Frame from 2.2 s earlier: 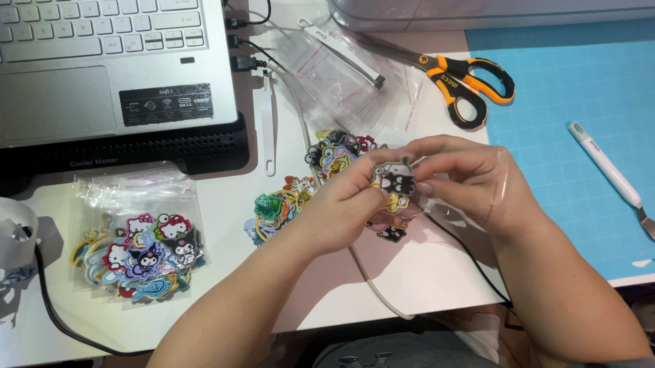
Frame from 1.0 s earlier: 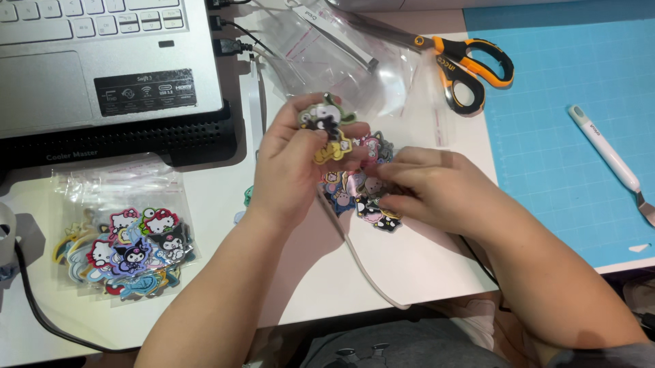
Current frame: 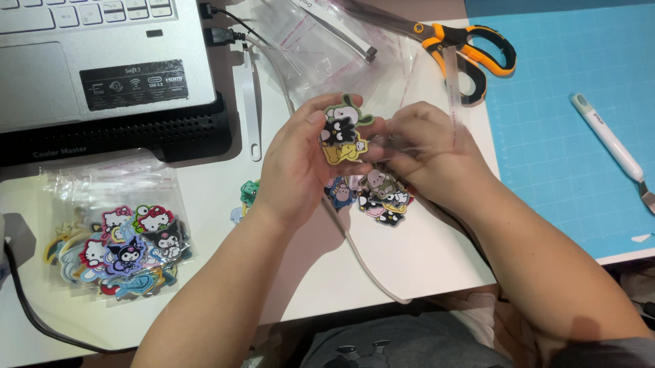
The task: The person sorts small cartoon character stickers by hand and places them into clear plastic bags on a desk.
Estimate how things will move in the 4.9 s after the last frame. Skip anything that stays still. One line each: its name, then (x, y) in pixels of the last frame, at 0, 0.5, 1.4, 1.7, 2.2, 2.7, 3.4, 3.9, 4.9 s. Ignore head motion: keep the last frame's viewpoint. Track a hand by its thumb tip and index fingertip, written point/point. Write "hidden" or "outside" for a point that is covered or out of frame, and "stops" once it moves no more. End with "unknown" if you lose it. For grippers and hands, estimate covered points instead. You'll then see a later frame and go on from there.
clear plastic bag with stickers: (387, 117) (392, 124) (412, 150) (417, 153) (420, 157) (420, 157) (421, 159) (421, 155) (416, 158)
pink bunny sticker: (410, 125) (456, 111) (437, 148) (415, 143) (415, 143) (411, 144) (402, 157) (407, 142) (393, 151)
left hand: (322, 113)/(352, 103) (343, 130)/(353, 107) (363, 148)/(379, 127) (368, 154)/(387, 134) (374, 159)/(391, 138) (377, 160)/(392, 139) (386, 161)/(394, 140) (387, 160)/(385, 133) (382, 149)/(386, 140)
right hand: (391, 156)/(374, 133) (459, 115)/(455, 88) (448, 148)/(465, 129) (429, 152)/(475, 132) (429, 148)/(471, 134) (424, 158)/(458, 143) (417, 166)/(426, 159) (419, 162)/(437, 144) (414, 174)/(407, 167)

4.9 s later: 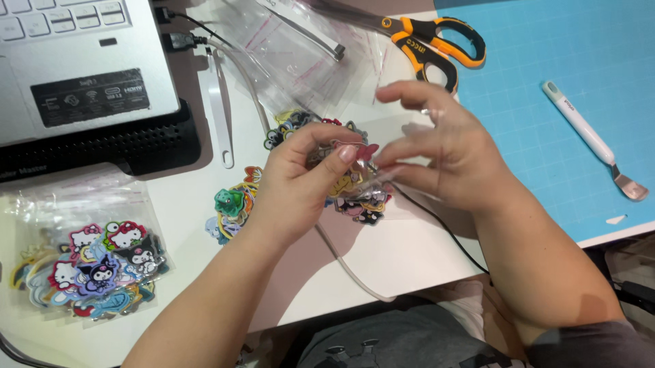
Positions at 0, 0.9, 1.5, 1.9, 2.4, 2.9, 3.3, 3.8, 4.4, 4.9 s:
clear plastic bag with stickers: (387, 156) (380, 162) (382, 150) (391, 152) (392, 158) (393, 161) (320, 101) (333, 98) (352, 110) (350, 109)
pink bunny sticker: (360, 151) (360, 149) (368, 129) (371, 125) (346, 127) (345, 129) (263, 90) (279, 89) (306, 101) (299, 98)
purple Kuromi sticker: hidden hidden hidden hidden hidden hidden hidden hidden (406, 111) (389, 135)
left hand: (352, 149)/(356, 139) (353, 151)/(341, 129) (333, 140)/(334, 102) (340, 145)/(345, 105) (341, 147)/(350, 110) (342, 146)/(360, 131) (261, 99)/(275, 92) (277, 128)/(289, 84) (317, 137)/(320, 94) (313, 136)/(316, 94)
right hand: (386, 173)/(379, 165) (375, 171)/(386, 135) (377, 150)/(393, 115) (396, 141)/(391, 131) (392, 159)/(369, 130) (393, 153)/(366, 133) (379, 146)/(373, 133) (364, 165)/(362, 155) (420, 117)/(408, 77) (399, 135)/(408, 126)

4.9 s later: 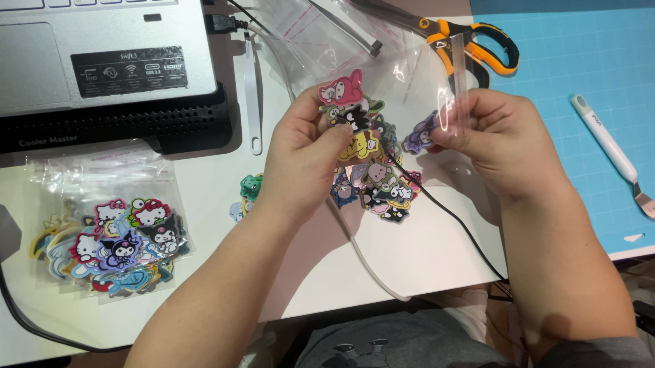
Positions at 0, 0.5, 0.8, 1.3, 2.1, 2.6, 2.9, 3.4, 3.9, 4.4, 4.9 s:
clear plastic bag with stickers: (391, 104) (392, 106) (404, 114) (405, 116) (422, 141) (430, 159) (433, 158) (404, 137) (394, 122) (397, 126) (407, 142)
pink bunny sticker: (341, 90) (342, 91) (354, 98) (356, 100) (376, 121) (383, 133) (385, 132) (365, 120) (349, 107) (352, 108) (367, 122)
purple Kuromi sticker: (422, 135) (425, 129) (445, 124) (493, 112) (414, 145) (401, 164) (403, 165) (385, 150) (373, 139) (371, 143) (381, 159)
black Kuromi sticker: (397, 151) (397, 151) (397, 151) (397, 151) hidden hidden hidden hidden hidden (449, 135) (419, 148)
left hand: (351, 129)/(357, 87) (350, 131)/(359, 88) (356, 136)/(366, 92) (356, 140)/(369, 100) (375, 152)/(388, 111) (382, 164)/(399, 121) (383, 164)/(397, 120) (374, 154)/(376, 101) (351, 120)/(359, 97) (349, 115)/(361, 112) (375, 138)/(376, 111)
right hand: (432, 135)/(442, 127) (439, 131)/(443, 122) (465, 124)/(466, 116) (514, 114)/(519, 101) (432, 149)/(452, 82) (414, 174)/(401, 91) (419, 162)/(401, 98) (424, 152)/(405, 111) (401, 164)/(408, 136) (463, 139)/(466, 123) (432, 148)/(447, 126)

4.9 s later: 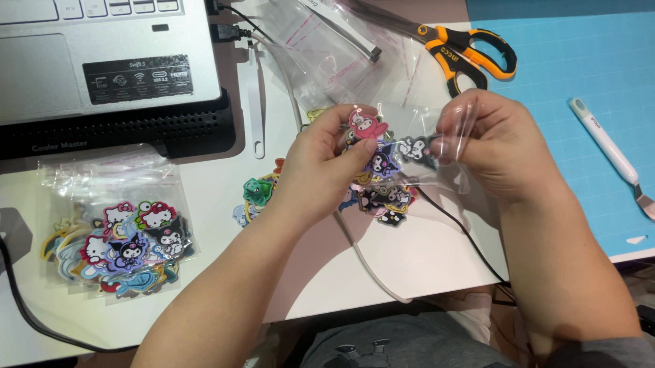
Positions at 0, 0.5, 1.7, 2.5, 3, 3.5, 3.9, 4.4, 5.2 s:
clear plastic bag with stickers: (405, 145) (406, 147) (412, 165) (415, 154) (419, 159) (423, 166) (390, 125) (368, 95) (366, 93)
pink bunny sticker: (366, 126) (372, 130) (384, 141) (372, 128) (378, 128) (382, 135) (338, 102) (317, 89) (314, 86)
purple Kuromi sticker: (381, 162) (383, 168) (396, 182) (386, 165) (391, 174) (395, 181) (366, 143) (350, 127) (351, 120)
black Kuromi sticker: (418, 151) (397, 151) (413, 167) (405, 152) (401, 147) (399, 149) (359, 116) (339, 97) (335, 95)
left hand: (375, 142)/(375, 115) (364, 156)/(377, 112) (376, 167)/(385, 109) (363, 156)/(369, 106) (371, 161)/(379, 110) (376, 167)/(390, 120) (356, 123)/(353, 99) (322, 103)/(329, 92) (334, 112)/(325, 84)
right hand: (430, 151)/(445, 129) (410, 155)/(420, 86) (401, 153)/(400, 114) (412, 165)/(411, 94) (413, 165)/(412, 93) (417, 154)/(413, 100) (417, 145)/(417, 112) (391, 185)/(377, 163) (364, 200)/(358, 180)

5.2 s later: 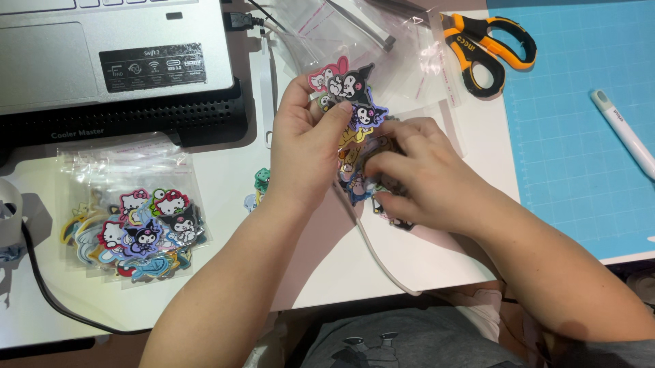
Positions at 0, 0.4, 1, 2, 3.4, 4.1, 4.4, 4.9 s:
clear plastic bag with stickers: (381, 84) (388, 90) (408, 108) (407, 126) (420, 144) (388, 103) (380, 87) (401, 104)
pink bunny sticker: (327, 77) (332, 78) (356, 92) (370, 99) (387, 113) (339, 80) (329, 76) (345, 86)
purple Kuromi sticker: (364, 111) (369, 118) (384, 133) (390, 147) (397, 159) (366, 126) (361, 118) (373, 133)
black Kuromi sticker: (349, 86) (354, 87) (374, 103) (388, 114) (396, 128) (353, 92) (348, 84) (364, 98)
light blue character sticker: hidden (431, 122) (446, 115) (421, 142) (416, 159) (386, 125) (381, 113) (394, 133)
yellow-edged frog sticker: hidden (372, 167) (372, 167) (372, 167) (372, 167) (372, 167) (372, 167) (436, 136)
left hand: (348, 103)/(339, 74) (351, 106)/(342, 79) (367, 121)/(361, 84) (378, 128)/(373, 90) (390, 142)/(390, 105) (352, 111)/(348, 75) (323, 85)/(338, 75) (361, 108)/(358, 89)
right hand: (376, 193)/(370, 173) (442, 116)/(455, 110) (458, 112)/(478, 95) (432, 149)/(438, 138) (426, 169)/(427, 168) (435, 130)/(431, 126) (375, 181)/(378, 146) (428, 137)/(437, 125)

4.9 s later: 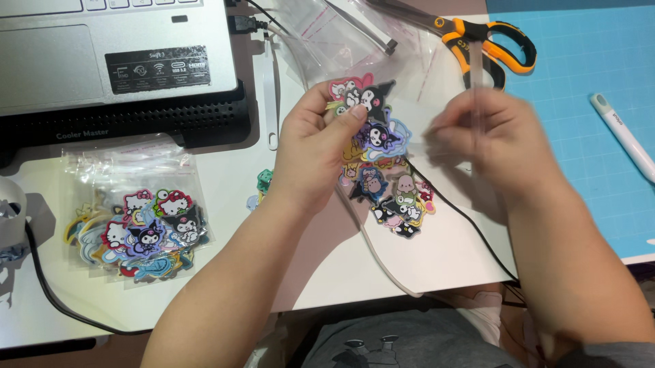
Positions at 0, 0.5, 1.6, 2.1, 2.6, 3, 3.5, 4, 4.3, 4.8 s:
clear plastic bag with stickers: (403, 106) (420, 129) (432, 141) (434, 146) (436, 149) (435, 145) (432, 143) (378, 83) stops
pink bunny sticker: (348, 88) (374, 103) (384, 113) (390, 122) (392, 128) (389, 125) (382, 124) (317, 83) (321, 84) (315, 81)
purple Kuromi sticker: (376, 135) (392, 150) (395, 156) (401, 164) (411, 166) (409, 164) (405, 163) (363, 116) stops
black Kuromi sticker: (366, 100) (389, 117) (395, 126) (400, 134) (410, 139) (405, 134) (402, 131) (343, 84) stops
light blue character sticker: (396, 135) (410, 149) (413, 153) (418, 161) (431, 162) (427, 159) (424, 157) (380, 105) (383, 101) (381, 99)
yellow-edged frog sticker: (438, 138) (445, 127) (434, 133) (432, 130) (437, 120) (434, 122) (422, 114) (352, 62) stops
left hand: (363, 110)/(361, 91) (382, 126)/(384, 106) (390, 132)/(393, 110) (396, 139)/(402, 118) (404, 147)/(411, 129) (401, 143)/(405, 121) (397, 142)/(400, 118) (342, 96)/(340, 73) (339, 93)/(338, 71) (318, 83)/(335, 78)
right hand: (430, 139)/(438, 127) (449, 132)/(458, 111) (439, 149)/(442, 142) (443, 139)/(444, 134) (443, 127)/(454, 123) (454, 127)/(454, 123) (448, 122)/(462, 87) (384, 192)/(383, 169) (374, 190)/(380, 172) (377, 180)/(387, 161)

